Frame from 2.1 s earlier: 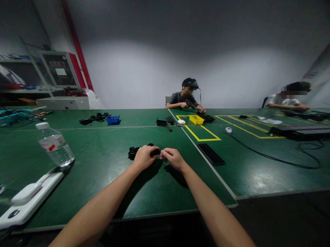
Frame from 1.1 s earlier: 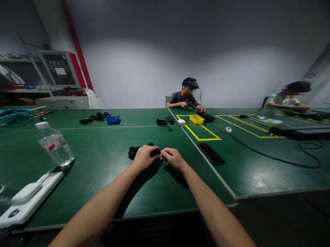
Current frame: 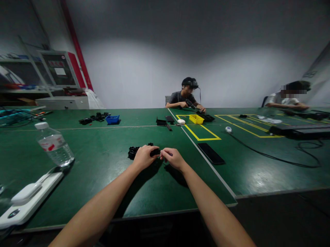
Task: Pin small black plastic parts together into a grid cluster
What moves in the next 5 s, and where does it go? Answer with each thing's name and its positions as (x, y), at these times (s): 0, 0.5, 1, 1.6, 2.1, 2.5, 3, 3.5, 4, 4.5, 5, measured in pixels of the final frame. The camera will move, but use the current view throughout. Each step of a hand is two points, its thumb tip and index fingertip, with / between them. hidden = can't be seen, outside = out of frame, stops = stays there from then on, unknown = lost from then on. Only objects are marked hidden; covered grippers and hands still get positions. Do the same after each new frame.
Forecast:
small purple-handled screwdriver: (166, 153) (166, 153) (167, 151) (167, 151) (168, 150) (169, 146) (173, 144) stops
black plastic part assembly: (155, 152) (154, 151) (155, 151) (154, 150) (154, 150) (147, 143) (148, 146) (155, 154) (156, 158) (155, 160) (154, 161)
left hand: (158, 155)/(159, 149) (158, 155)/(159, 148) (158, 156)/(160, 149) (158, 153)/(159, 147) (158, 154)/(159, 146) (151, 144)/(150, 139) (153, 148)/(153, 142) (160, 157)/(161, 152) (160, 161)/(161, 156) (159, 163)/(162, 160) (159, 164)/(161, 161)
right hand: (161, 152)/(161, 158) (161, 150)/(161, 157) (162, 148)/(163, 156) (162, 148)/(162, 155) (163, 148)/(163, 155) (172, 142)/(170, 149) (175, 140)/(174, 146) stops

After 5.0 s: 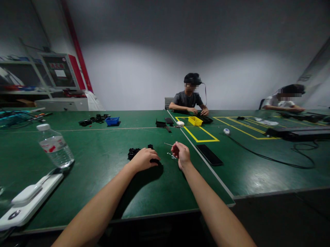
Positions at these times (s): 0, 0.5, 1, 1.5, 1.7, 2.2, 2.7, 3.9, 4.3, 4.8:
black plastic part assembly: (154, 161) (153, 161) (150, 159) (148, 158) (147, 158) (147, 158) (147, 158) (147, 158) (147, 158) hidden
black plastic part assembly: (150, 147) (150, 147) (150, 147) (150, 147) (150, 147) (150, 147) (152, 143) (167, 172) stops
left hand: (158, 165)/(161, 162) (155, 165)/(159, 163) (151, 165)/(154, 161) (155, 159)/(153, 160) (152, 149)/(150, 151) (151, 145)/(149, 148) (154, 143)/(152, 145) (166, 174)/(165, 174) (166, 174)/(165, 174) (167, 170)/(166, 168)

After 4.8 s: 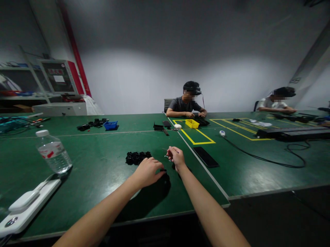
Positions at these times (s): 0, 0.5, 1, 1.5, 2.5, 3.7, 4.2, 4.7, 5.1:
small purple-handled screwdriver: (170, 150) (170, 151) (169, 151) hidden hidden (166, 157) (166, 157) (165, 156) (164, 152)
small metal pin: hidden hidden hidden hidden (168, 158) hidden hidden hidden (154, 151)
left hand: (164, 173)/(163, 171) (161, 160)/(160, 159) (157, 158)/(159, 158) (157, 159)/(159, 160) (158, 160)/(160, 160) (161, 162)/(162, 159) (160, 160)/(161, 160) (159, 158)/(160, 159) (154, 151)/(153, 152)
right hand: (168, 146)/(168, 152) (168, 147)/(168, 152) (165, 149)/(165, 153) (170, 159)/(171, 155) (171, 158)/(169, 156) (159, 159)/(163, 157) (159, 160)/(163, 157) (159, 157)/(163, 156) (164, 148)/(167, 151)

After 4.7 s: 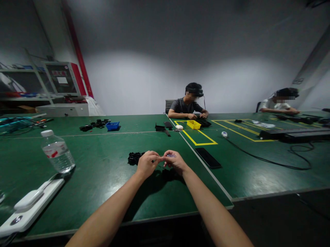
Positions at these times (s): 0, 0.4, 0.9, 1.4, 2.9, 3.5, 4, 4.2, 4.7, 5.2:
small metal pin: hidden (156, 151) (155, 153) (156, 152) (156, 153) (156, 152) (157, 153) (157, 153) (160, 153) (161, 156)
left hand: (161, 159)/(162, 160) (156, 152)/(155, 152) (155, 151)/(155, 151) (154, 151)/(155, 152) (154, 151)/(156, 150) (154, 151)/(156, 150) (155, 152)/(157, 151) (154, 152)/(157, 150) (158, 154)/(159, 156) (170, 181)/(168, 171)
right hand: (161, 157)/(165, 157) (167, 149)/(169, 152) (165, 151)/(167, 154) (162, 154)/(164, 157) (161, 156)/(164, 156) (160, 157)/(163, 157) (162, 154)/(165, 156) (162, 153)/(165, 155) (166, 149)/(168, 155) (167, 148)/(169, 155)

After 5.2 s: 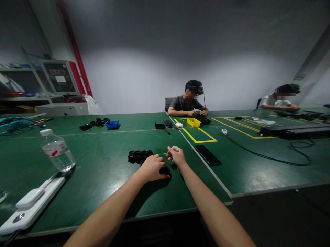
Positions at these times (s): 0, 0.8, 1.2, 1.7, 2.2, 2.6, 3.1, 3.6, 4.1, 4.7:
black plastic part assembly: (165, 171) (157, 159) (154, 156) stops
left hand: (170, 178)/(168, 169) (161, 163)/(160, 157) (157, 158)/(158, 154) (158, 159)/(158, 153) (158, 159)/(158, 155) stops
right hand: (167, 146)/(169, 153) (174, 142)/(174, 150) (169, 144)/(169, 152) (164, 147)/(166, 154) (161, 151)/(162, 155) (160, 154)/(160, 155) (161, 151)/(161, 159) stops

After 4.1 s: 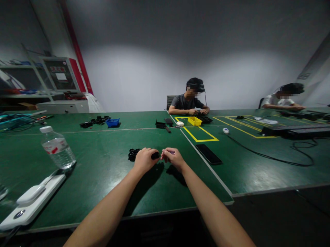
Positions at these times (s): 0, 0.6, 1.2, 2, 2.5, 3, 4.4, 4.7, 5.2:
small purple-handled screwdriver: (167, 153) (166, 154) (166, 154) (168, 149) stops
left hand: (159, 158)/(158, 154) (159, 158)/(158, 154) (158, 156)/(157, 154) (157, 153)/(154, 147) (160, 157)/(158, 152) (161, 163)/(160, 157) (161, 162)/(159, 160) (158, 162)/(157, 161) (154, 162)/(154, 161)
right hand: (162, 150)/(162, 156) (161, 152)/(161, 158) (161, 152)/(161, 157) (170, 143)/(167, 151) stops

